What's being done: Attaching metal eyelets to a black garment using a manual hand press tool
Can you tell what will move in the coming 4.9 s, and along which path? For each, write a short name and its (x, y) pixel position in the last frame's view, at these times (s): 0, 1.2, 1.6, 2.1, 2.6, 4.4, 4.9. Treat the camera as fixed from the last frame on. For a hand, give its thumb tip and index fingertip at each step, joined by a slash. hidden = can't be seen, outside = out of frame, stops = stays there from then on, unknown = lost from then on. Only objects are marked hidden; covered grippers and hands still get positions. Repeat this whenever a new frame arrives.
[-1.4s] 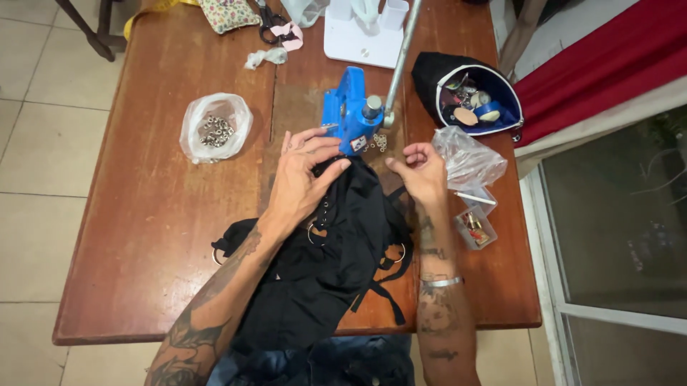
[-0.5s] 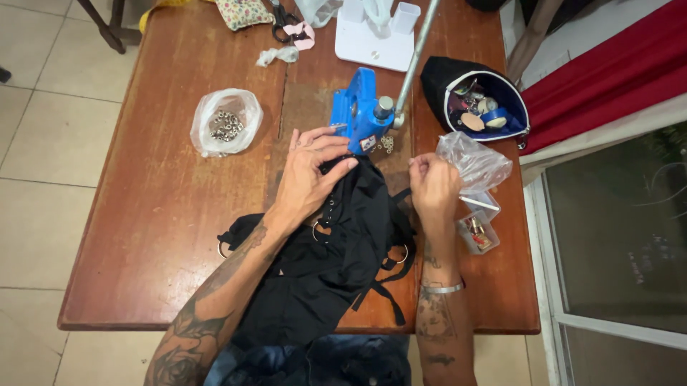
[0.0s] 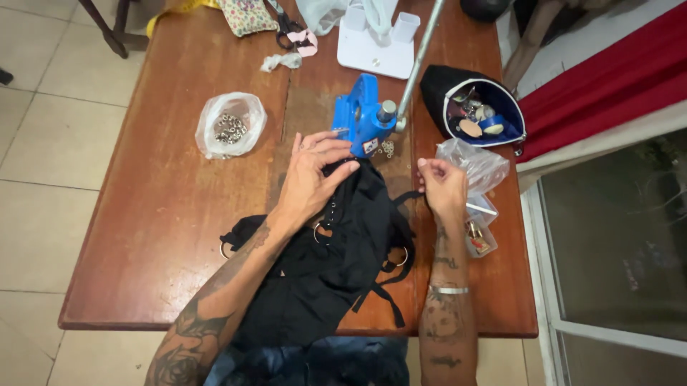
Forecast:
metal lever of the blue hand press: (424, 48) (424, 48) (424, 48) (424, 48) (424, 48) hidden (396, 205)
right hand: (419, 162)/(419, 164) (361, 155)/(366, 157) (359, 160)/(356, 155) (362, 164)/(356, 159) (361, 164)/(357, 161) unknown

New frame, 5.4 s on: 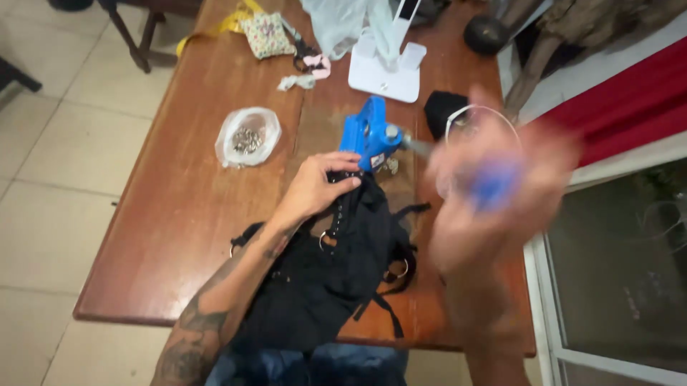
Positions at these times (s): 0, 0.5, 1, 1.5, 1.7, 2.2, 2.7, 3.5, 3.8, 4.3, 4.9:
black garment with eyelets and straps: (327, 266) (334, 263) (328, 256) (329, 287) (354, 297) (334, 281) (333, 274) (314, 302) (316, 304) (314, 306) (323, 298)
metal lever of the blue hand press: (440, 157) (431, 69) stops
left hand: (359, 183)/(361, 172) (349, 164)/(355, 155) (343, 155)/(343, 153) (364, 242)/(360, 238) (394, 263)/(388, 263) (361, 222)/(363, 227) (357, 212)/(359, 216) (354, 274)/(359, 273) (358, 277)/(364, 274) (357, 276)/(363, 273) (352, 270)/(360, 270)
right hand: (479, 178)/(447, 187) (386, 175)/(383, 175) (374, 179)/(378, 174) (392, 246)/(398, 222) (438, 247)/(427, 235) (375, 235)/(374, 226) (373, 218)/(370, 210) (238, 154)/(235, 146) (240, 146)/(240, 145) (239, 146)/(235, 143) (375, 185)/(375, 176)

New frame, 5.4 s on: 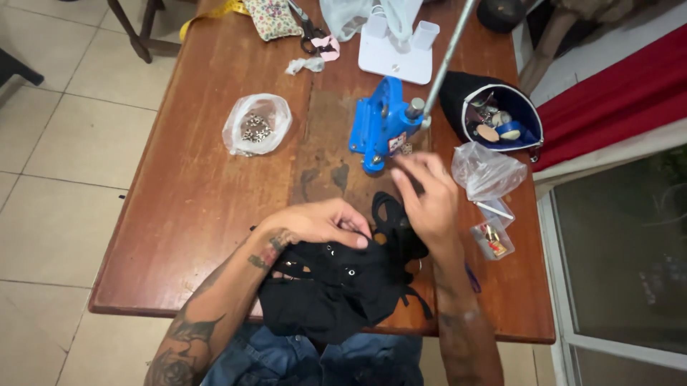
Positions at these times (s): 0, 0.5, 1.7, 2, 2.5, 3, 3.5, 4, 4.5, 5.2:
black garment with eyelets and straps: (335, 284) (345, 259) (348, 252) (348, 251) (349, 251) (346, 250) (346, 249) (339, 250) stops
left hand: (368, 246)/(375, 244) (366, 171)/(366, 178) (366, 153)/(357, 163) (367, 154)/(360, 144) (373, 161)/(374, 155) (374, 162)/(374, 155) (375, 161)/(375, 153) stops
right hand: (390, 173)/(392, 166) (384, 179)/(379, 183) (374, 153)/(376, 157) (379, 153)/(382, 157) (416, 145)/(422, 134) (414, 127)/(422, 120) (423, 127)/(429, 125) (414, 144)/(416, 138) (379, 154)/(384, 157) (376, 159)/(389, 159)

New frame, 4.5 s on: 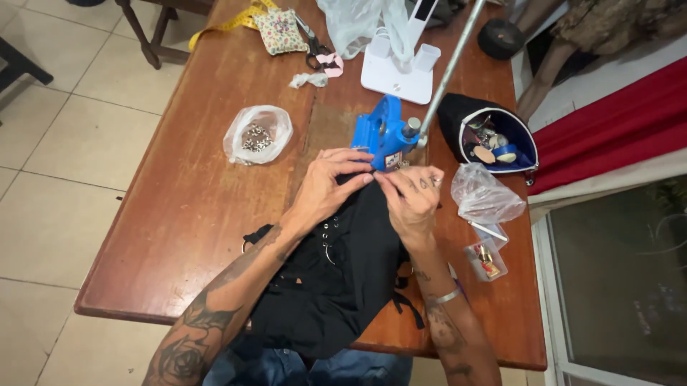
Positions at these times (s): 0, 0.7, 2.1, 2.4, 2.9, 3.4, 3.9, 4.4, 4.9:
metal lever of the blue hand press: (456, 56) (456, 56) (465, 47) (470, 181) (410, 220) (459, 48) (458, 59) stops
left hand: (371, 176)/(375, 168) (371, 176)/(376, 168) (372, 181)/(374, 173) (372, 181)/(374, 173) (372, 181)/(372, 174) (371, 181)/(375, 166) (359, 171)/(356, 171) (359, 171)/(357, 172) (355, 198)/(352, 205)
right hand: (377, 172)/(382, 174) (373, 176)/(387, 177) outside (550, 154)/(495, 211) (390, 360)/(370, 339) outside (377, 176)/(377, 176) (379, 179)/(379, 179) (373, 204)/(379, 198)

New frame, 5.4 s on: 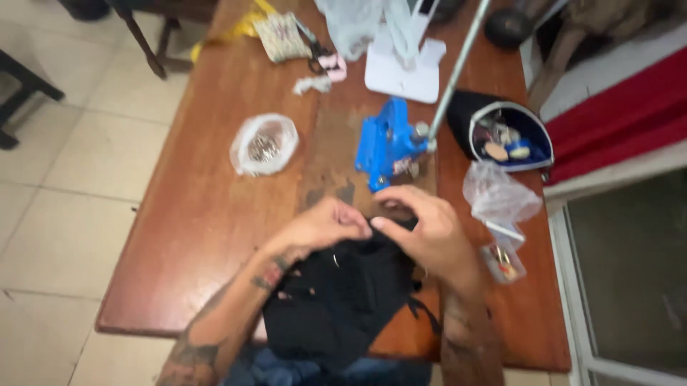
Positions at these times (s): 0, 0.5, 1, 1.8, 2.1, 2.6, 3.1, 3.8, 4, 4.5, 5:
black garment with eyelets and straps: (338, 292) (336, 304) (339, 308) (342, 293) (340, 294) (347, 287) (347, 275) stops
left hand: (365, 231)/(369, 229) (380, 244)/(387, 223) (359, 240)/(373, 226) (366, 237)/(369, 238) (368, 232)/(368, 236) (384, 213)/(381, 212) (377, 181)/(373, 186) (375, 183)/(367, 192) (369, 184)/(359, 193) (371, 191)/(364, 188) (368, 188)/(363, 188)
right hand: (373, 222)/(374, 199) (262, 154)/(262, 156) (320, 204)/(312, 180) (384, 184)/(406, 174) (390, 222)/(390, 200) (391, 212)/(387, 208) (382, 178)/(382, 173) (400, 180)/(402, 178) (436, 172)/(439, 166) (421, 183)/(440, 173) (427, 183)/(441, 176)

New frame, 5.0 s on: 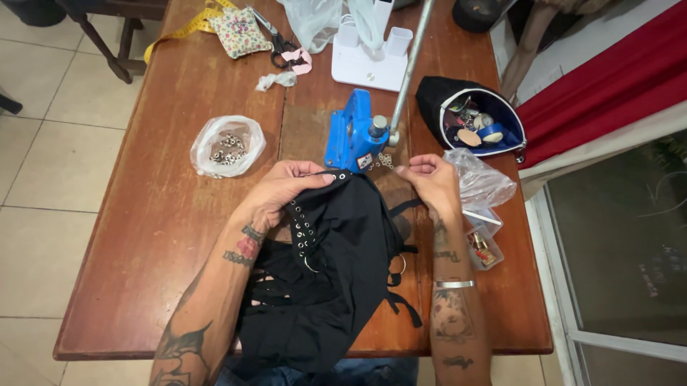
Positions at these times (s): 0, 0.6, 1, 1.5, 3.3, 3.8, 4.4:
metal lever of the blue hand press: (414, 54) (414, 54) (414, 54) (414, 54) (415, 33) (385, 208) (432, 42)
right hand: (398, 170)/(412, 161) (409, 171)/(410, 162) (363, 167)/(366, 166) (357, 175)/(356, 172) outside (368, 368)/(357, 347) outside

